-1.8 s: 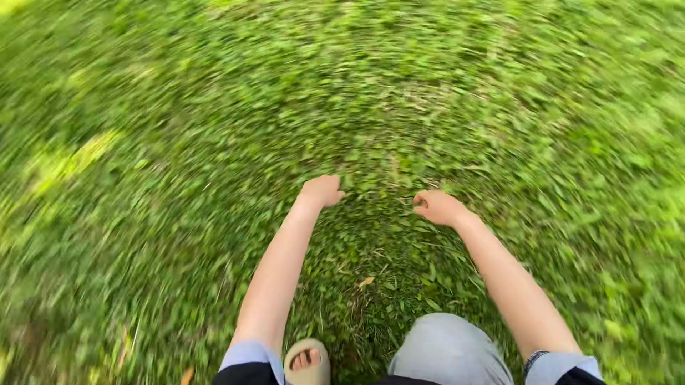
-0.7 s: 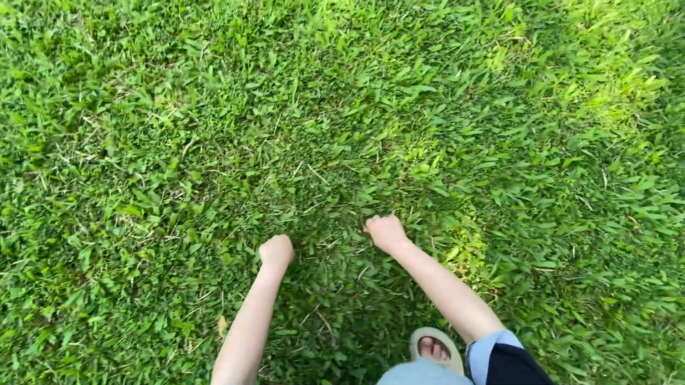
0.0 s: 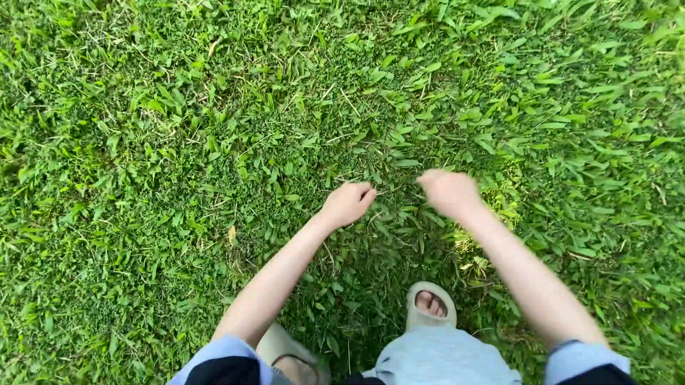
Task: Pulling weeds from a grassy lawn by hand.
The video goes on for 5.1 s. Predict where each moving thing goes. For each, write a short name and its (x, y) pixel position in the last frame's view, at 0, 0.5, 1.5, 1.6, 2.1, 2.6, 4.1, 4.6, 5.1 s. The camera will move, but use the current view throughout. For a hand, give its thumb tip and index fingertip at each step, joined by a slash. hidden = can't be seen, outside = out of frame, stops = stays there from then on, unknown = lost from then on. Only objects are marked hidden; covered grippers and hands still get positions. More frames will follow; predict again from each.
weed tuft with dry stalk: hidden hidden hidden hidden hidden hidden hidden (382, 197) (345, 131)
left hand: (374, 193)/(365, 201) (334, 180)/(327, 169) (334, 154)/(333, 154) (334, 161)/(332, 164) (390, 184)/(378, 195) (385, 195)/(383, 176) (396, 198)/(382, 187) (384, 218)/(383, 215) (360, 143)/(352, 152)
right hand: (434, 184)/(422, 180) (427, 152)/(454, 149) (454, 162)/(486, 169) (454, 163)/(484, 166) (457, 201)/(466, 211) (482, 171)/(520, 170) (464, 208)/(476, 220) (433, 191)/(453, 191) (486, 201)/(495, 213)

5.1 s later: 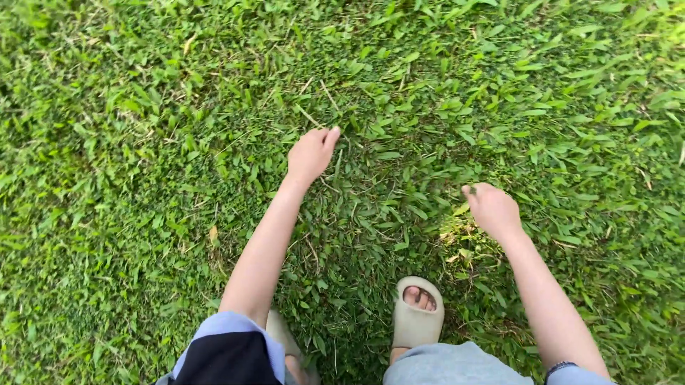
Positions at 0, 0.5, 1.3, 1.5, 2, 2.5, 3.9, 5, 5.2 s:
left hand: (338, 133)/(331, 143) (366, 163)/(360, 150) (373, 139)/(361, 127) (352, 118)/(320, 110) (332, 144)/(329, 144) (290, 136)/(282, 132) (261, 210)/(260, 207) (262, 140)/(258, 139) (253, 157)/(250, 157)
right hand: (469, 189)/(479, 201) (488, 162)/(504, 158) (515, 161)/(522, 176) (480, 127)/(508, 131) (464, 121)/(472, 134) (452, 146)/(457, 143) (311, 132)/(325, 120) (304, 147)/(327, 125) (310, 153)/(327, 134)

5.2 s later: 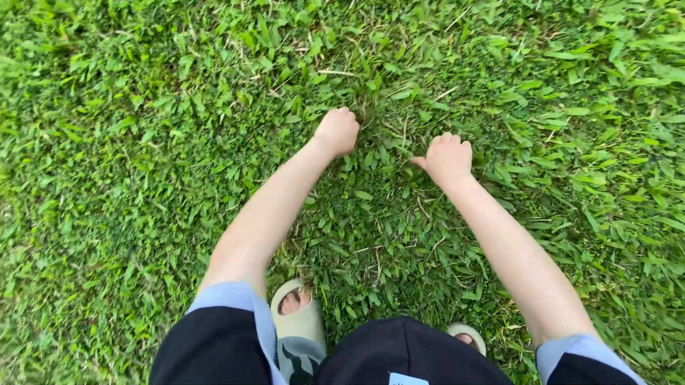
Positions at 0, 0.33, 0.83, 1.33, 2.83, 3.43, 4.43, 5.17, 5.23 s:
tuft of green weeds: hidden hidden hidden hidden hidden (361, 198) (340, 166) (349, 112) (323, 99)
left hand: (349, 137)/(345, 134) (330, 200)/(322, 198) (333, 207)/(315, 192) (316, 204)/(313, 203) (313, 204)/(312, 205) (347, 210)/(320, 197) (268, 187)/(261, 181) (309, 210)/(305, 213) (331, 229)/(330, 228)
right hand: (416, 160)/(442, 147) (430, 158)/(432, 158) (406, 186)/(434, 167) (387, 194)/(392, 194) (355, 178)/(368, 189) (354, 207)/(369, 213) (333, 172)/(345, 177) (327, 149)/(354, 124) (307, 140)/(326, 114)

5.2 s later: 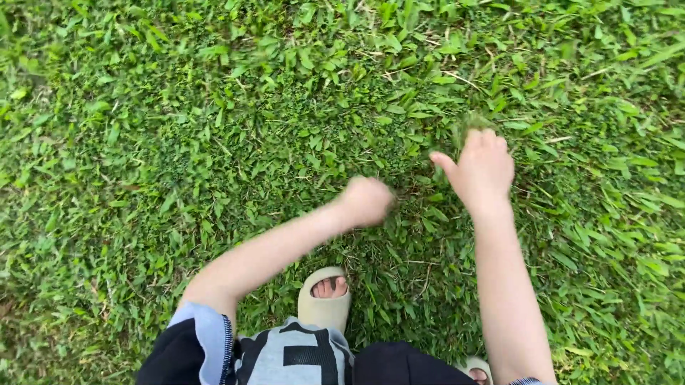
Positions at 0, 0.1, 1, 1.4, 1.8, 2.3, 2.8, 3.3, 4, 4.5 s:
tuft of green weeds: (471, 128) (449, 106) hidden hidden hidden hidden hidden hidden hidden hidden
tuft of green weeds: hidden hidden hidden hidden hidden hidden hidden hidden (408, 142) (488, 153)
left hand: (374, 206)/(368, 208) (397, 235)/(395, 233) (316, 121)/(312, 120) (327, 178)/(323, 182) (366, 110)/(358, 89) (360, 115)/(359, 112) (357, 157)/(340, 162) (348, 114)/(348, 116) (349, 167)/(352, 166) (387, 141)/(365, 119)
right hand: (432, 157)/(468, 141) (413, 140)/(444, 121) (406, 156)/(438, 160) (393, 158)/(405, 163) (457, 167)/(461, 176) (408, 163)/(429, 172) (377, 127)/(389, 129) (453, 158)/(457, 175) (409, 155)/(417, 158) (460, 160)/(499, 150)

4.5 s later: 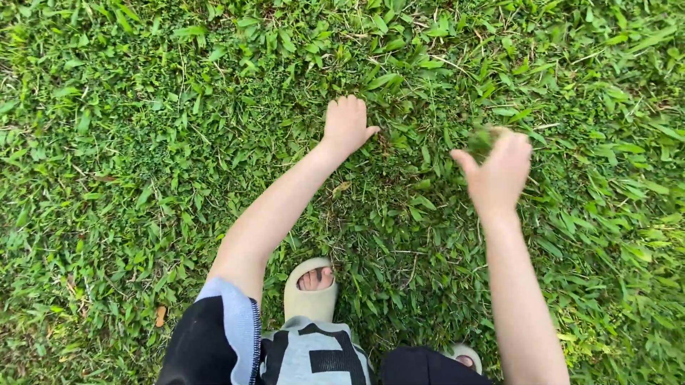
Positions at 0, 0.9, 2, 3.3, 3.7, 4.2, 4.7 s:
left hand: (377, 130)/(354, 107) (330, 160)/(321, 159) (337, 191)/(332, 193) (283, 102)/(276, 100) (248, 64)/(247, 22) (233, 7)/(227, 0) outside
right hand: (452, 150)/(492, 139) (440, 150)/(447, 163) (390, 170)/(399, 166) (444, 177)/(456, 182) (501, 46)/outside outside outside

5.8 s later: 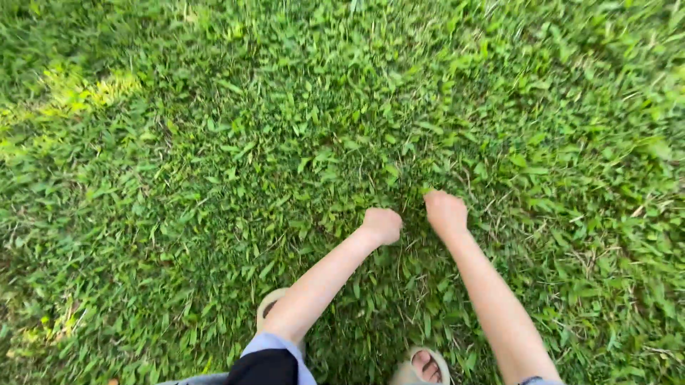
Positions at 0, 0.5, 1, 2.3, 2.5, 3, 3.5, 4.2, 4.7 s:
left hand: (392, 230)/(391, 230) (419, 171)/(395, 166) (393, 199)/(390, 197) (440, 228)/(429, 233) (443, 197)/(426, 193) (417, 188)/(417, 187) (407, 204)/(402, 204) (422, 157)/(419, 154) (418, 161)/(417, 158)
right hand: (427, 196)/(434, 201) (449, 212)/(456, 221) (453, 230)/(471, 239) (455, 235)/(464, 240) (454, 254)/(463, 259) (469, 189)/(493, 185) (472, 217)/(477, 222) (502, 161)/(526, 151) (477, 158)/(482, 162)

